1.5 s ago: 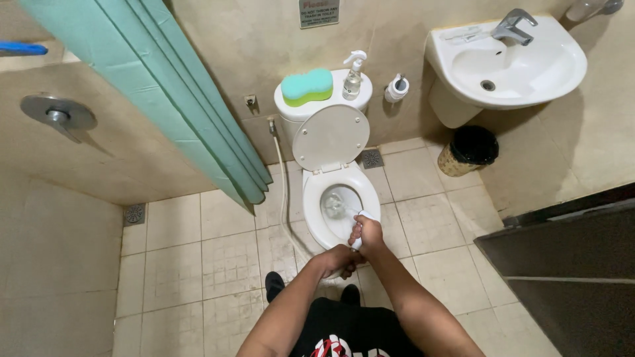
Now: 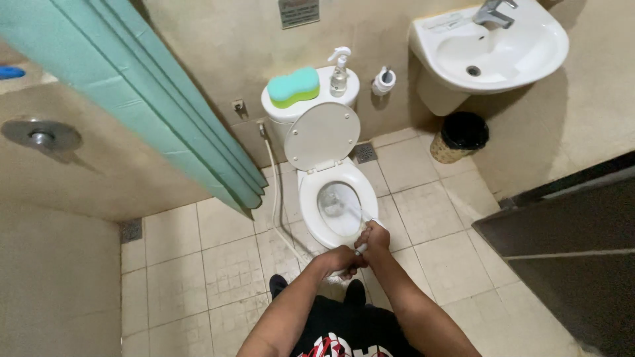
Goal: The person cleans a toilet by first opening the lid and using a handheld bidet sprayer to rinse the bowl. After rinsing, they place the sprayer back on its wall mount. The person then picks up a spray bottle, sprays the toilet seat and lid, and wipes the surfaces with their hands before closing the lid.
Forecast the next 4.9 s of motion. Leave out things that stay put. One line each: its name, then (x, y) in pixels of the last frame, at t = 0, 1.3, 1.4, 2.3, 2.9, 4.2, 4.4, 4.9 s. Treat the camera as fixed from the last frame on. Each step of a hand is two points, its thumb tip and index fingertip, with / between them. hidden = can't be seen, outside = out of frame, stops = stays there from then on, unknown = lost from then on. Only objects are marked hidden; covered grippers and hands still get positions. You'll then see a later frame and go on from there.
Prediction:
white handheld bidet sprayer: (366, 236) (379, 252) (380, 257) (396, 260) (390, 259) (388, 265) (393, 268) (403, 277)
left hand: (365, 264)/(363, 270) (371, 283)/(365, 286) (371, 285)/(364, 288) (388, 294)/(379, 295) (382, 293)/(373, 294) (379, 297)/(372, 299) (384, 302)/(377, 303) (392, 309)/(383, 310)
right hand: (367, 222)/(374, 231) (379, 236)/(385, 246) (380, 238)/(385, 247) (394, 243)/(400, 252) (388, 242)/(393, 250) (385, 246)/(391, 255) (391, 251)/(397, 261) (401, 258)/(406, 269)

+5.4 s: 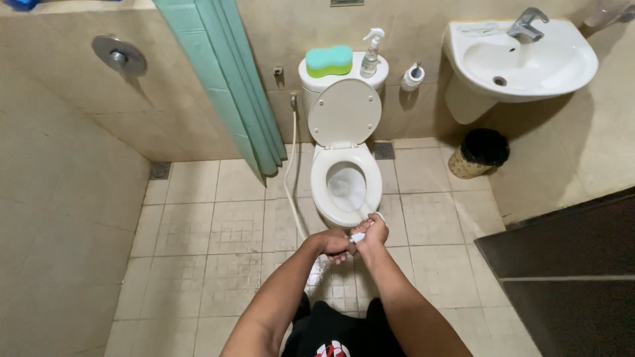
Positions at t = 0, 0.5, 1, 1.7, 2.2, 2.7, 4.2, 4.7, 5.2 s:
white handheld bidet sprayer: (368, 228) (381, 213) (371, 189) (382, 224) (371, 196) (356, 174) (268, 55) (262, 37) (264, 41)
left hand: (353, 254)/(346, 254) (365, 238)/(358, 240) (356, 219)/(349, 221) (366, 251)/(359, 251) (356, 224)/(350, 226) (351, 205)/(347, 206) (286, 87)/(281, 71) (277, 72)/(280, 65) (273, 69)/(276, 65)
right hand: (370, 213)/(372, 222) (387, 198)/(387, 209) (373, 173)/(375, 183) (384, 209)/(386, 218) (373, 180)/(375, 190) (347, 166)/(345, 170) (258, 56)/(255, 58) (251, 31)/(250, 27) (256, 36)/(258, 31)

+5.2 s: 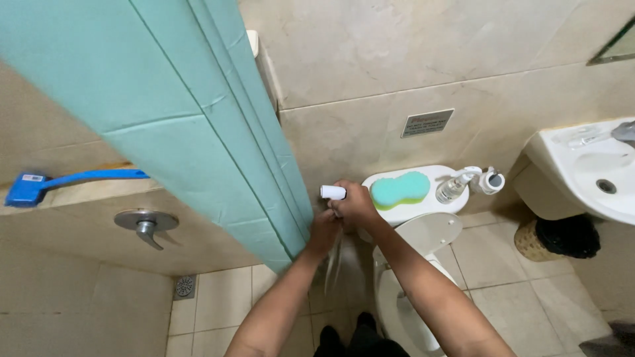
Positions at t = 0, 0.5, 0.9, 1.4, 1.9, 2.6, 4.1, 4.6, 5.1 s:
white handheld bidet sprayer: (334, 195) (330, 185) (326, 191) (316, 201) (314, 199) (317, 196) (316, 194) (318, 189) (318, 189)
left hand: (343, 220)/(348, 216) (336, 207)/(337, 204) (330, 218)/(332, 206) (319, 223)/(321, 212) (318, 212)/(320, 207) (320, 204)/(320, 203) (320, 203)/(319, 201) (329, 216)/(329, 204) (341, 213)/(333, 196)
right hand: (331, 203)/(332, 194) (330, 192)/(328, 179) (325, 194)/(321, 189) (314, 210)/(313, 200) (314, 205)/(309, 196) (320, 199)/(314, 193) (316, 198)/(314, 192) (330, 197)/(329, 185) (364, 210)/(366, 193)

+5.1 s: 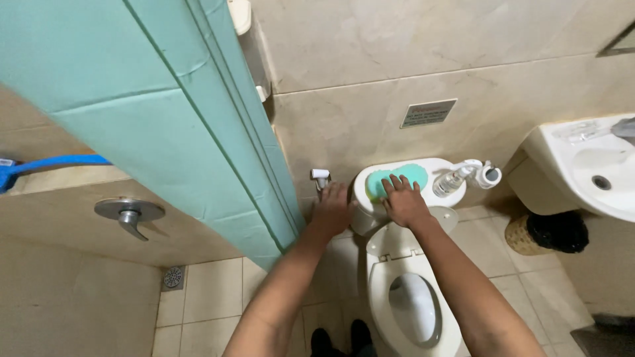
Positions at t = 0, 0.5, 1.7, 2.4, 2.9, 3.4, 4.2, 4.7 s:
white toilet lid: (407, 236) (410, 234) (403, 222) (408, 249) (422, 283) (419, 292) (410, 290) (400, 285)
left hand: (355, 205)/(344, 184) (393, 218)/(379, 200) (416, 262)/(394, 239) (427, 285)/(406, 258) (439, 334)/(420, 301) (431, 334)/(411, 306) outside/(410, 330) outside/(439, 329)
right hand: (382, 201)/(384, 181) (433, 223)/(430, 202) (432, 219)/(425, 207) (445, 259)/(438, 250) (461, 322)/(456, 316) (451, 353)/(444, 340) outside/(436, 340) (489, 338)/(486, 309)

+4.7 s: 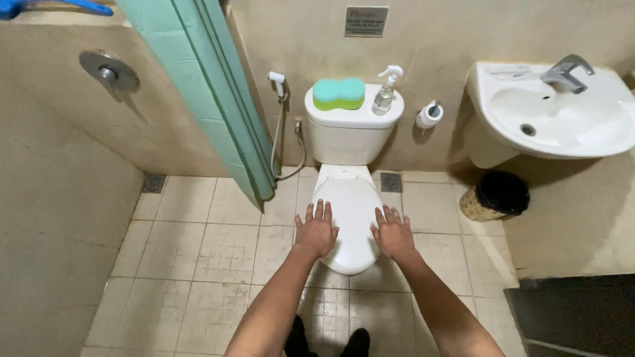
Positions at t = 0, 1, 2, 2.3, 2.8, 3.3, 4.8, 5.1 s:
clear spray bottle with white trigger: (385, 95) (385, 95) (385, 95) (385, 95) (379, 98) (364, 99) (380, 207) (372, 214)
left hand: (335, 229)/(325, 202) (322, 178)/(310, 151) (327, 108)/(315, 86) (338, 108)/(326, 87) (305, 107)/(291, 86) (321, 122)/(305, 101) (389, 220)/(388, 211) (379, 229)/(378, 219)
right hand: (373, 228)/(379, 209) (386, 180)/(392, 163) (382, 96)/(392, 84) (383, 96)/(394, 80) (380, 85)/(382, 89) (373, 70)/(378, 76) (375, 173)/(371, 167) (367, 180)/(363, 172)

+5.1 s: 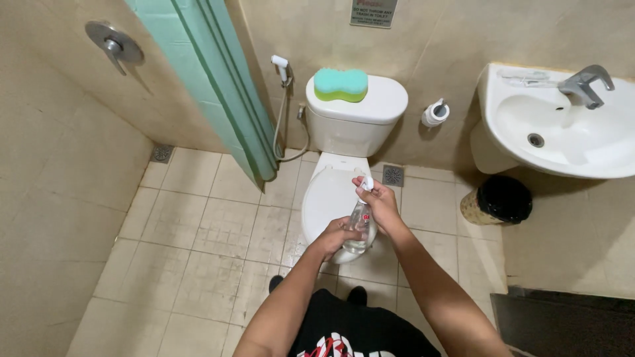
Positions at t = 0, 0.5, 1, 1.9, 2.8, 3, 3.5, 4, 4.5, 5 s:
clear spray bottle with white trigger: (360, 221) (331, 236) (328, 243) (322, 248) (324, 250) (326, 256) (320, 257) (336, 267) (342, 270) (316, 261)
left hand: (364, 238)/(365, 227) (339, 252)/(338, 242) (336, 257)/(335, 247) (325, 259)/(331, 254) (329, 254)/(338, 252) (331, 257)/(342, 255) (326, 257)/(335, 257) (343, 266)/(353, 267) (348, 270)/(359, 270) (322, 260)/(333, 260)
right hand: (357, 189)/(354, 180) (332, 203)/(334, 192) (330, 210)/(330, 202) (321, 220)/(321, 207) (325, 217)/(321, 208) (320, 227)/(316, 214) (317, 225)/(317, 218) (339, 233)/(339, 227) (345, 235)/(348, 231) (312, 230)/(314, 225)

